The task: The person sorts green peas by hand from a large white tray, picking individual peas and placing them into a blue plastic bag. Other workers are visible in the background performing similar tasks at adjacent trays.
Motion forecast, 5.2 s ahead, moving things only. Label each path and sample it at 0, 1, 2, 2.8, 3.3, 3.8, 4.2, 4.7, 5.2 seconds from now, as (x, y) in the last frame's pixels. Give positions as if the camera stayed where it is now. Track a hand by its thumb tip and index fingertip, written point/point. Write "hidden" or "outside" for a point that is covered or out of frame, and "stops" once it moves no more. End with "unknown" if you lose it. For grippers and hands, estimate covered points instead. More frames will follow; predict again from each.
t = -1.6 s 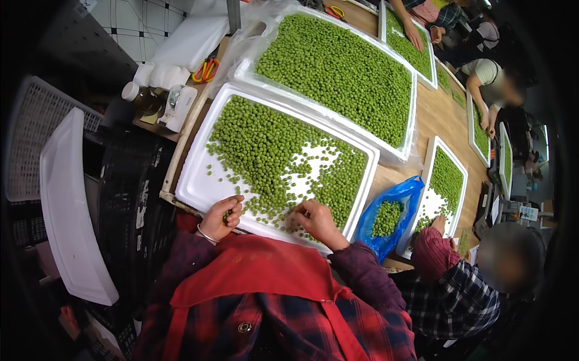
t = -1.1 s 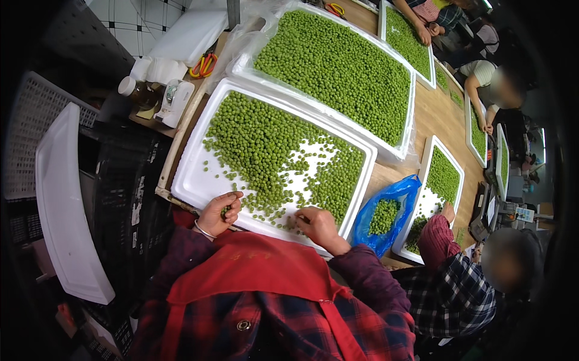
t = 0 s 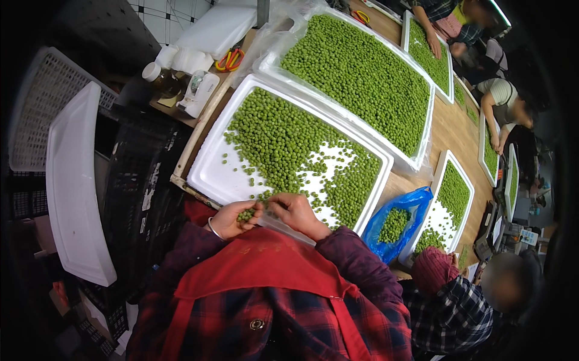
right hand: (272, 207)/(271, 202) (268, 204)/(271, 200) (287, 183)/(289, 180) (285, 181)/(285, 178) (285, 185)/(289, 181) (289, 189)/(291, 187) (286, 185)/(288, 183) (274, 195)/(275, 191) (270, 192)/(278, 194)

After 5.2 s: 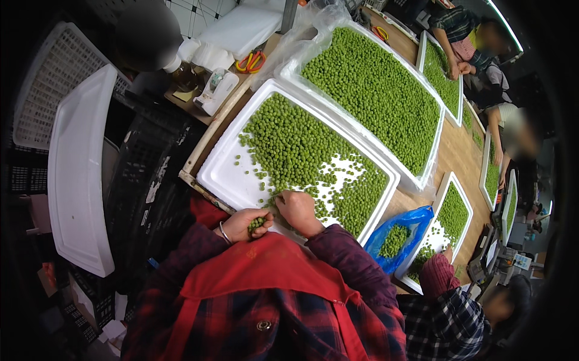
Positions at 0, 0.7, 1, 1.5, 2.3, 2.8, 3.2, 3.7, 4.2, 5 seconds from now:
right hand: (278, 198)/(285, 201) (286, 200)/(289, 199) (277, 198)/(284, 198) (273, 216)/(272, 214) (283, 192)/(284, 189) (285, 194)/(287, 191) (284, 194)/(284, 192) (284, 195)/(286, 192) (291, 207)/(291, 205) (332, 218)/(332, 213)

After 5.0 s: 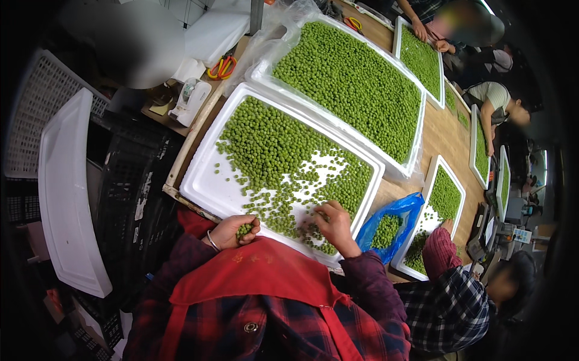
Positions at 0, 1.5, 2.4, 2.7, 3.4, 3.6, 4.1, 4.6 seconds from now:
handful of green peas: (243, 231) (243, 231) (256, 229) (252, 229) (253, 228) (256, 230) (240, 223) (242, 224)
left hand: (251, 217)/(256, 226) (252, 217)/(256, 227) (264, 215)/(273, 216) (261, 217)/(269, 217) (263, 217)/(271, 218) (263, 215)/(270, 216) (251, 212)/(258, 211) (252, 212)/(260, 212)
right hand: (318, 216)/(318, 211) (302, 200)/(307, 193) (271, 223)/(275, 222) (288, 213)/(290, 210) (285, 215)/(288, 212) (267, 227)/(268, 223) (288, 197)/(287, 191) (291, 201)/(289, 194)

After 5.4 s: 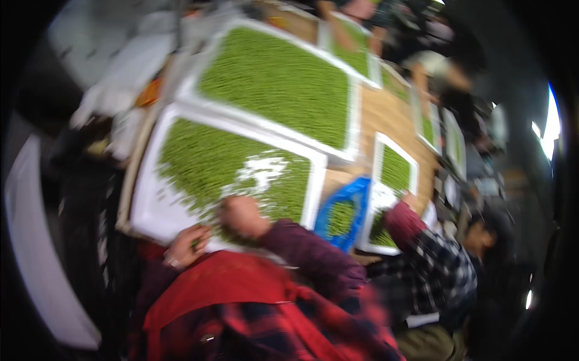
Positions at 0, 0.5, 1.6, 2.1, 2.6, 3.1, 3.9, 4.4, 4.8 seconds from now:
handful of green peas: (195, 244) (193, 242) (201, 248) (198, 248) (204, 247) stops
right hand: (225, 211)/(231, 212) (221, 213)/(226, 206) (231, 214)/(230, 213) (228, 214)/(233, 211) (220, 223)/(221, 218) (229, 171)/(226, 165) (235, 221)/(233, 217) (243, 183)/(241, 179) (237, 171)/(236, 167)

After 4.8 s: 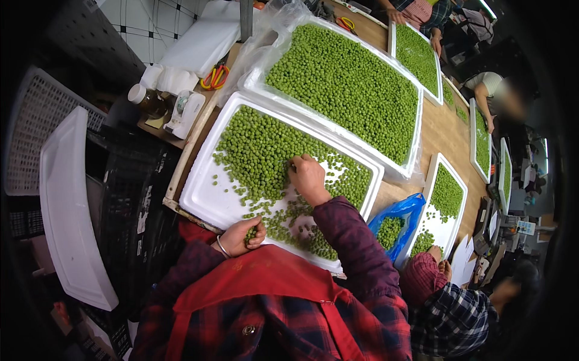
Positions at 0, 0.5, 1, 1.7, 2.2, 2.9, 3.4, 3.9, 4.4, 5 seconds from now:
blue plastic bag with peas: (394, 229) (394, 229) (394, 229) (386, 239) (375, 250) (391, 243) (391, 243) (381, 239) (389, 221) (389, 221)
handful of green peas: (251, 235) (255, 231) (253, 231) (250, 229) (247, 230) (249, 230) (249, 230) (249, 230) (249, 230) (256, 224)
left hand: (257, 217)/(257, 231) (259, 213)/(265, 223) (259, 215)/(261, 227) (256, 216)/(258, 225) (254, 216)/(257, 226) (254, 216)/(257, 225) (254, 215)/(257, 225) (256, 215)/(258, 225) (255, 215)/(258, 225) (263, 209)/(265, 218)
right hand: (295, 168)/(294, 164) (280, 193)/(281, 184) (333, 212)/(332, 203) (391, 202)/(393, 198) (391, 207)/(394, 204) (365, 207)/(365, 204) (362, 220)/(363, 217) (391, 222)/(395, 221) (367, 202)/(368, 199) (333, 213)/(332, 209)

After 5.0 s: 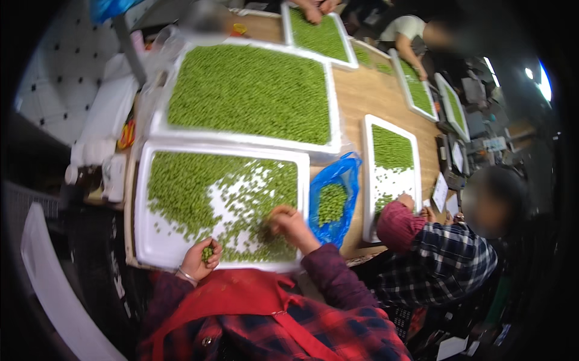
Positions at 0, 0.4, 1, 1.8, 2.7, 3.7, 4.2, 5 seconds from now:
left hand: (208, 238)/(212, 245) (242, 216)/(243, 224) (249, 233)/(255, 226) (270, 253)/(280, 237) (195, 252)/(195, 248) (234, 251)/(233, 247) (223, 252)/(223, 243) (224, 261)/(225, 255)
right hand: (272, 217)/(270, 214) (244, 217)/(236, 223) (237, 216)/(232, 217) (255, 227)/(244, 229) (231, 203)/(227, 198) (245, 221)/(246, 217) (233, 219)/(232, 214) (234, 212)/(235, 206)

